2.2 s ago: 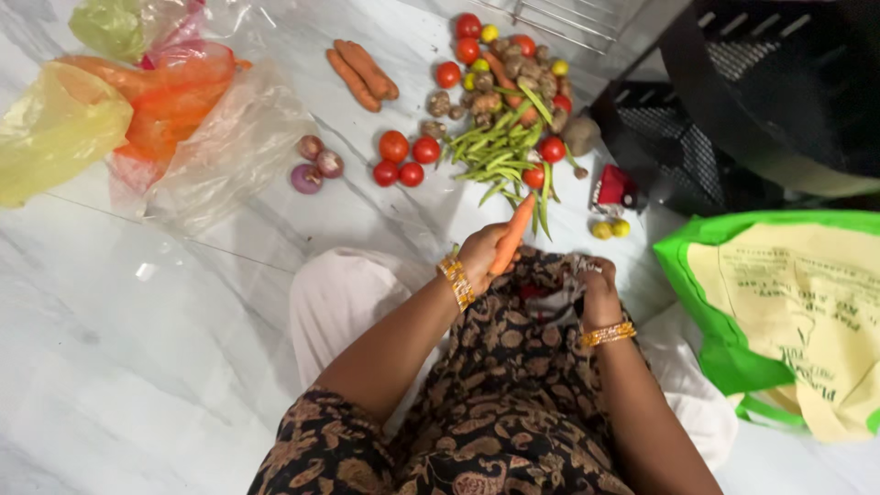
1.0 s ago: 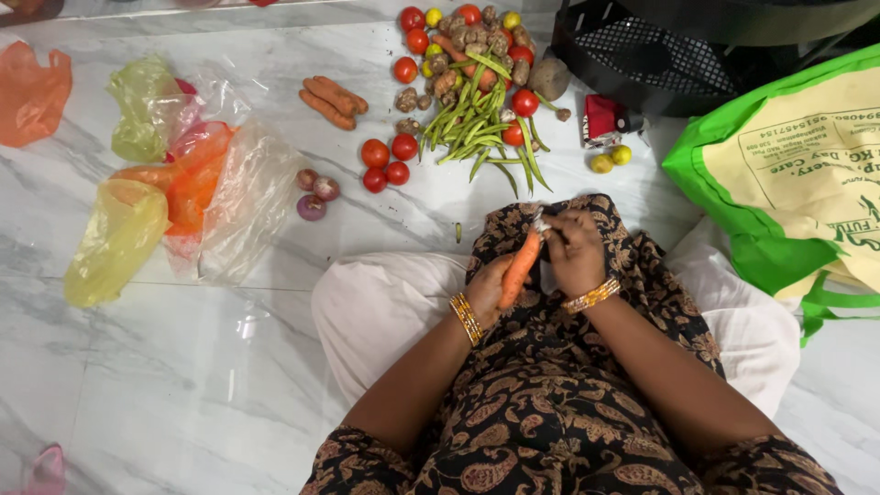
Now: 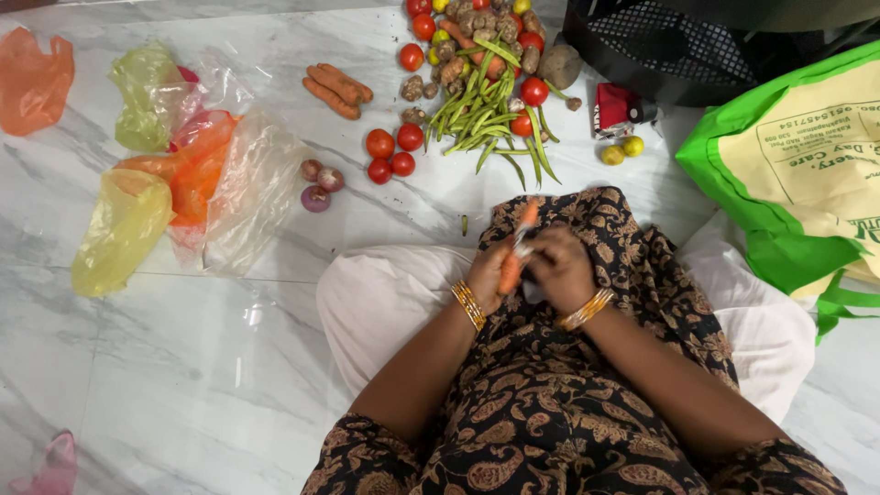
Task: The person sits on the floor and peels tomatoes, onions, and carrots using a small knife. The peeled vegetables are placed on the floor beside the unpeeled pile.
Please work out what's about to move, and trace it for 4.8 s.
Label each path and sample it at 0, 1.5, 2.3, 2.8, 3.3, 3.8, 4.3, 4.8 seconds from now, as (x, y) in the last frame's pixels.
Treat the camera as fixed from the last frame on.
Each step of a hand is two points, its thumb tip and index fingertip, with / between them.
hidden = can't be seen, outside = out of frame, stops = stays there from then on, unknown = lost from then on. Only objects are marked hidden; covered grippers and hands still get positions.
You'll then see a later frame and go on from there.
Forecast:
short carrot: (517, 250) (523, 264) (521, 267) (490, 232) (518, 267) (445, 232) (346, 151) (312, 107)
crumpled red and silver wrapper: (523, 249) (546, 226) (535, 233) (493, 271) (530, 217) (481, 260) (505, 257) (513, 271)
left hand: (512, 236)/(529, 235) (524, 250)/(531, 247) (518, 246)/(530, 244) (483, 231)/(498, 220) (523, 244)/(532, 237) (430, 211)/(448, 207) (357, 149)/(344, 142) (336, 105)/(307, 107)
right hand: (522, 253)/(524, 246) (547, 227)/(553, 222) (537, 235)/(538, 227) (502, 292)/(498, 278) (536, 226)/(539, 213) (480, 286)/(481, 259) (515, 268)/(510, 247) (518, 274)/(519, 262)

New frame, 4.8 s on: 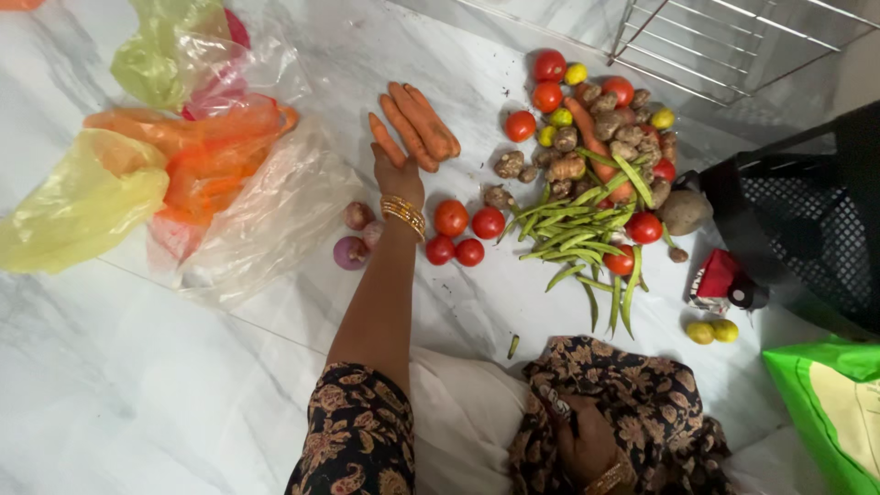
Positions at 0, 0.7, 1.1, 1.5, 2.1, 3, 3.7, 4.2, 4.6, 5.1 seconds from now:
short carrot: (386, 142) (392, 164) stops
long carrot: (593, 142) (593, 142) (593, 142) (574, 142) (632, 160) (540, 358) (536, 395) (557, 427) (538, 383) (553, 427)
crumpled red and silver wrapper: (555, 404) (548, 400) (538, 407) (543, 408) (543, 408) (599, 400) (534, 454) (590, 342) (536, 454) (575, 363)
left hand: (413, 148)/(376, 135) (491, 186)/(488, 157) (606, 204)/(600, 202) (589, 196)/(591, 185) (632, 193)/(627, 142) (536, 267)/(539, 283) (524, 306)/(548, 322) (557, 334)/(580, 346) (517, 297)/(541, 302) (562, 332)/(571, 318)
right hand: (562, 412)/(565, 397) (554, 411)/(555, 397) (551, 423)/(551, 403) (553, 424)/(553, 403) (553, 423)/(556, 400) (617, 390)/(613, 385) (560, 468)/(544, 460) (605, 354)/(600, 339) (560, 461)/(540, 454) (584, 382)/(578, 368)

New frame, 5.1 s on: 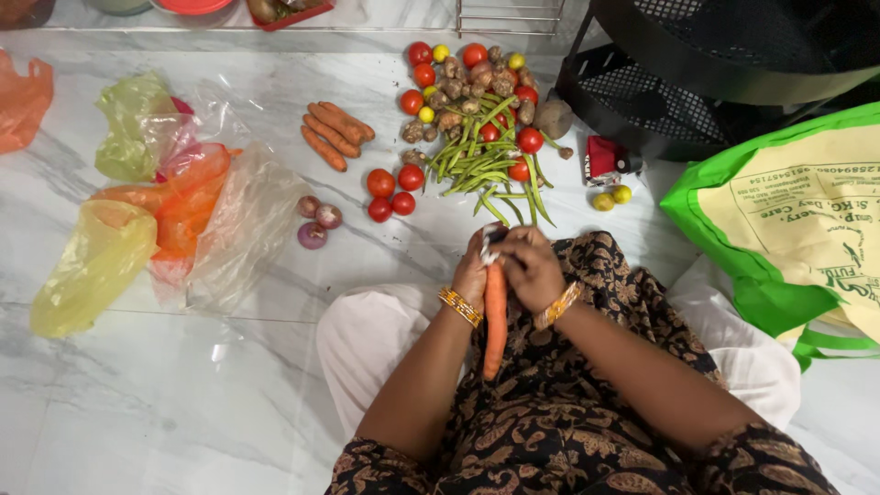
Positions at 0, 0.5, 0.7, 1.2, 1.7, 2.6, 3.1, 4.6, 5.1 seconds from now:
long carrot: (495, 308) (481, 283) (471, 270) (501, 299) (466, 266) (481, 282) (501, 301) (460, 263) (524, 242)
crumpled red and silver wrapper: (491, 247) (475, 298) (474, 336) (505, 224) (475, 331) (480, 310) (503, 256) (482, 321) (596, 283)
left hand: (486, 237)/(494, 227) (452, 220)/(474, 218) (441, 218)/(461, 215) (487, 238)/(510, 241) (430, 221)/(456, 216) (449, 225)/(478, 233) (484, 236)/(510, 241) (427, 226)/(459, 226) (551, 247)/(538, 220)
right hand: (504, 262)/(493, 250) (490, 315)/(476, 304) (491, 347)/(478, 341) (514, 237)/(509, 225) (499, 341)/(478, 338) (494, 321)/(482, 311) (509, 267)/(503, 259) (495, 332)/(486, 321) (609, 273)/(596, 255)

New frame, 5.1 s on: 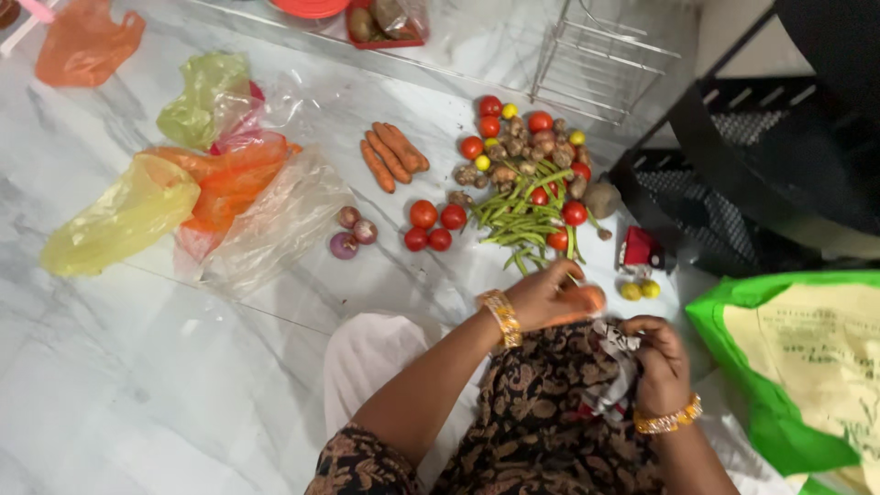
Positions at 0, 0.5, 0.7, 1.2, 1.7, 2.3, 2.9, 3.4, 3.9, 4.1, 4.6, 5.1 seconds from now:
long carrot: (575, 298) (463, 296) (455, 260) (422, 139) (399, 129) (395, 139) stops
crumpled red and silver wrapper: (617, 355) (547, 331) (537, 295) (471, 178) (432, 163) (474, 188) (563, 367) (565, 361) (559, 360) (561, 349) (602, 354) (576, 366)
small green bean piece: hidden hidden hidden (490, 304) (490, 304) (490, 304) (490, 304) (490, 304) (506, 293) (513, 289) (537, 331) (552, 343)
left hand: (591, 309)/(580, 279) (544, 339)/(542, 296) (535, 281)/(527, 242) (451, 187)/(443, 182) (442, 187)/(434, 181) (443, 189)/(435, 185) (484, 213)/(482, 211) (501, 292)/(482, 282) (490, 317)/(486, 309) (519, 301)/(512, 288) (533, 329)/(530, 325) (541, 341)/(533, 335)
right hand: (632, 349)/(626, 329) (529, 344)/(538, 317) (519, 304)/(520, 279) (452, 179)/(469, 168) (418, 163)/(440, 155) (458, 192)/(473, 168) (570, 390)/(568, 362) (569, 387)/(572, 358) (561, 385)/(562, 361) (571, 371)/(572, 349) (614, 354)/(617, 336) (564, 376)/(571, 355)

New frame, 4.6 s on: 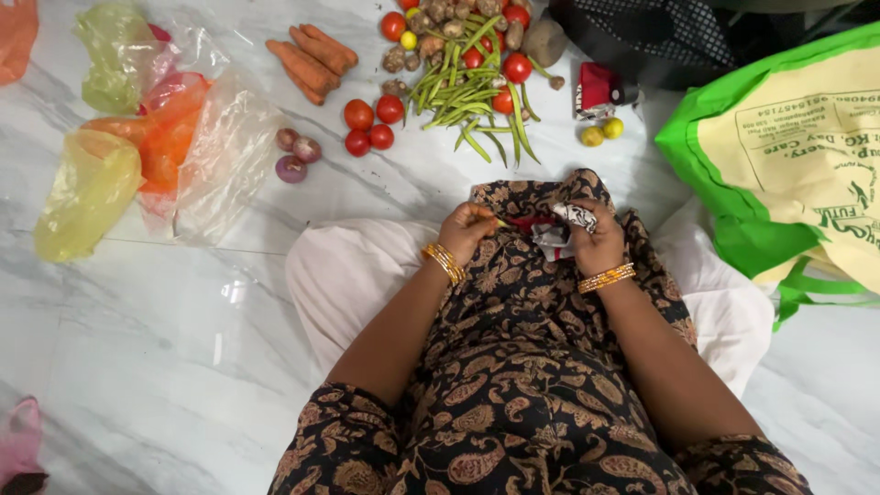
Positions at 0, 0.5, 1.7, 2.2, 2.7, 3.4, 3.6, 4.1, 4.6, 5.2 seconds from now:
crumpled red and silver wrapper: (565, 226) (541, 246) (532, 228) (534, 228) (537, 228) (524, 226) (524, 226) (536, 249) stops
small green bean piece: (498, 221) (512, 229) hidden hidden hidden (521, 241) (520, 235) (481, 207) (487, 204) (481, 213)
left hand: (495, 220)/(492, 217) (506, 230)/(495, 226) (519, 249)/(510, 242) (513, 245)/(508, 246) (508, 241)/(506, 249) (519, 247)/(518, 242) (517, 242)/(517, 238) (486, 207)/(485, 207) (490, 211)/(489, 212) (484, 222)/(480, 218)
right hand: (578, 222)/(577, 202) (531, 259)/(533, 236) (530, 250)/(528, 244) (527, 248)/(524, 243) (527, 255)/(523, 248) (530, 234)/(531, 231) (528, 233)/(533, 231) (549, 211)/(551, 215) (553, 206)/(552, 195) (525, 217)/(534, 203)

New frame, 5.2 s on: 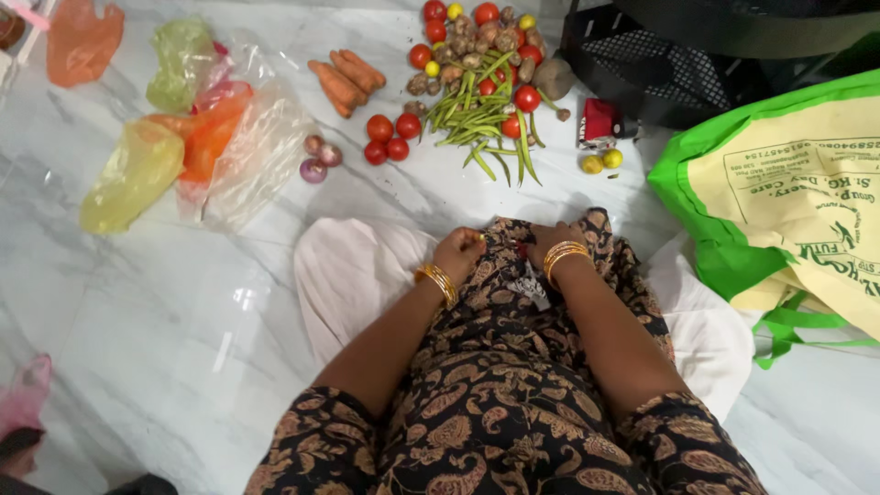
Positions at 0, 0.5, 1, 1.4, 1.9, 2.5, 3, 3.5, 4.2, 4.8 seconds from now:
crumpled red and silver wrapper: (529, 282) (530, 294) (510, 292) (523, 270) (468, 230) (493, 243) (485, 255) (483, 258) (483, 258) (527, 230)
small green bean piece: (481, 237) (457, 216) (436, 198) (439, 197) hidden hidden hidden hidden (377, 207) (377, 207)
green bean pod: (483, 162) (483, 162) (483, 162) (483, 162) (483, 162) (483, 162) (483, 162) (483, 162) (483, 162) (499, 234)
left hand: (485, 246)/(482, 242) (444, 193)/(443, 193) (447, 199)/(447, 199) (453, 199)/(451, 201) (495, 240)/(497, 246) (422, 177)/(425, 176) (369, 223)/(369, 220) (378, 213)/(379, 206) (480, 189)/(483, 176) (483, 247)/(486, 249)
right hand: (524, 245)/(536, 234) (518, 262)/(522, 249) (501, 274)/(499, 252) (534, 295)/(515, 272) (469, 243)/(459, 216) (502, 258)/(501, 245) (490, 271)/(497, 262) (486, 273)/(491, 264) (486, 270)/(497, 263) (532, 226)/(528, 220)

